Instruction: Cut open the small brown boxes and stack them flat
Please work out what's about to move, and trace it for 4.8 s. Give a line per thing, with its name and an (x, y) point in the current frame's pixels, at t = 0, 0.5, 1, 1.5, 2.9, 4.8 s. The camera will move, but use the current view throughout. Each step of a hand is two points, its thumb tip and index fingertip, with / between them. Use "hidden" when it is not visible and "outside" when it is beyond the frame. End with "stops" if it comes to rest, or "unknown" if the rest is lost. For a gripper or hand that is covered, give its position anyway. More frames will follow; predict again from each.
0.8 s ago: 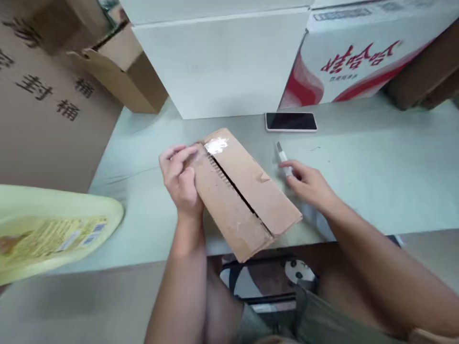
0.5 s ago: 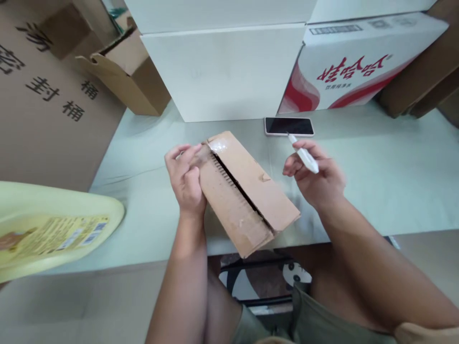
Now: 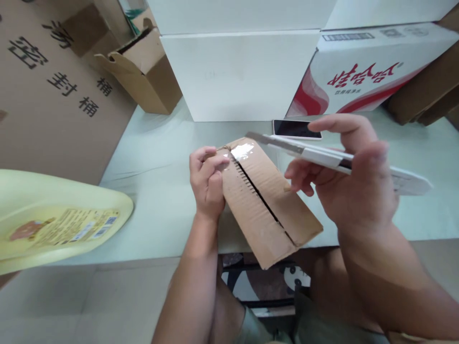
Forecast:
small brown cardboard box: (267, 201) (269, 208) (267, 210) (269, 211) (272, 204) (240, 165)
white utility knife: (337, 162) (292, 184) (284, 184) (294, 182) (335, 172) hidden
left hand: (215, 170)/(228, 163) (228, 172)/(241, 164) (227, 172)/(240, 165) (227, 173)/(238, 164) (227, 170)/(240, 156) (201, 155)/(184, 148)
right hand: (360, 136)/(304, 139) (267, 178)/(262, 172) (263, 181)/(256, 173) (269, 176)/(264, 173) (313, 162)/(307, 149) unknown

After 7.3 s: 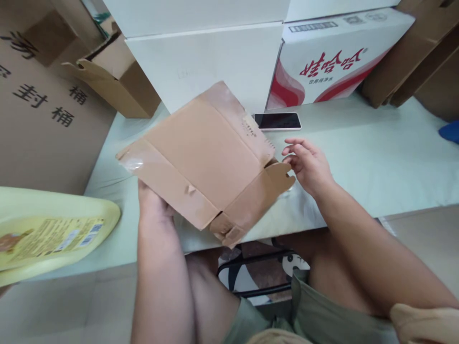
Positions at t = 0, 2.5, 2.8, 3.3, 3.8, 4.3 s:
small brown cardboard box: (208, 162) (434, 46) stops
left hand: (164, 159)/(166, 164) (177, 147)/(190, 153) (174, 149)/(186, 156) (164, 147)/(179, 156) (159, 152)/(177, 159) (163, 152)/(181, 157)
right hand: (288, 145)/(284, 144) (427, 100)/(413, 105) (299, 137)/(296, 127) (280, 137)/(274, 116) (281, 137)/(272, 116) (280, 138)/(277, 115)

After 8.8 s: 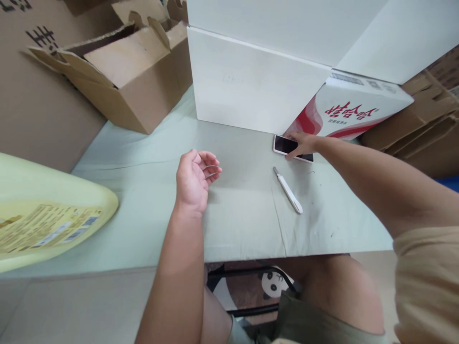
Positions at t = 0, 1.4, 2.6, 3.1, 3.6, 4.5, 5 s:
small brown cardboard box: (131, 78) (129, 93) (262, 177) (273, 192) (257, 188) (284, 217) (275, 213)
left hand: (195, 145)/(211, 160) (117, 169)/(126, 175) (260, 161)/(237, 168) (274, 181)/(263, 167) (250, 179)/(241, 168) (267, 227)/(236, 207) (282, 216)/(262, 198)
right hand: (286, 157)/(283, 138) (139, 123)/(135, 122) (320, 199)/(350, 167) (347, 202)/(340, 197) (351, 186)/(316, 179) (359, 242)/(344, 237) (303, 201)/(298, 189)

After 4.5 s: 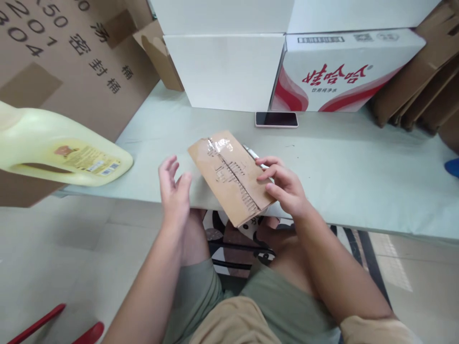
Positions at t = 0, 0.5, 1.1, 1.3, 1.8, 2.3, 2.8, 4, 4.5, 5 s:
white utility knife: (252, 155) (261, 163) (317, 109) (338, 118) (295, 159) (288, 161) (286, 163) (297, 154) (310, 155) (310, 155)
small brown cardboard box: (231, 177) (235, 178) (261, 182) (271, 182) (271, 186) (269, 185) (268, 186) hidden (247, 161) (259, 145)
left hand: (193, 170)/(181, 159) (200, 160)/(201, 154) (231, 158)/(240, 151) (240, 158)/(249, 150) (238, 162)/(247, 152) stops
right hand: (263, 186)/(258, 185) (264, 170)/(266, 161) (309, 141)/(307, 124) (314, 154)/(325, 130) (277, 154)/(272, 154) (276, 155)/(267, 159) (277, 157)/(270, 166) (284, 161)/(283, 169) (275, 171)/(266, 152) (264, 173)/(261, 170)

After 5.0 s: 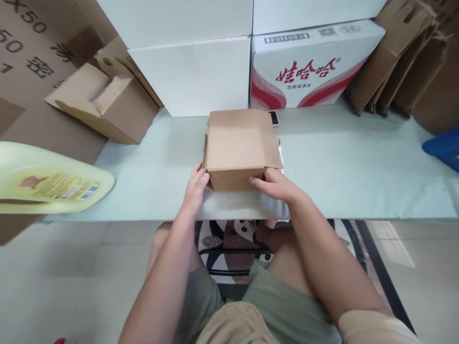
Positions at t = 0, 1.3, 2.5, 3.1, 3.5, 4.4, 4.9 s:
small brown cardboard box: (240, 150) (240, 154) (214, 191) (207, 166) (220, 141) (299, 97) (250, 67)
left hand: (205, 173)/(209, 166) (205, 175)/(194, 181) (159, 172)/(172, 171) (128, 166)/(151, 153) (172, 143)/(175, 142) (147, 135)/(161, 137) (161, 131)/(174, 134)
right hand: (248, 178)/(246, 174) (254, 168)/(258, 159) (265, 157)/(259, 166) (265, 151)/(264, 152) (265, 144)/(264, 151) (426, 144)/(430, 148) unknown

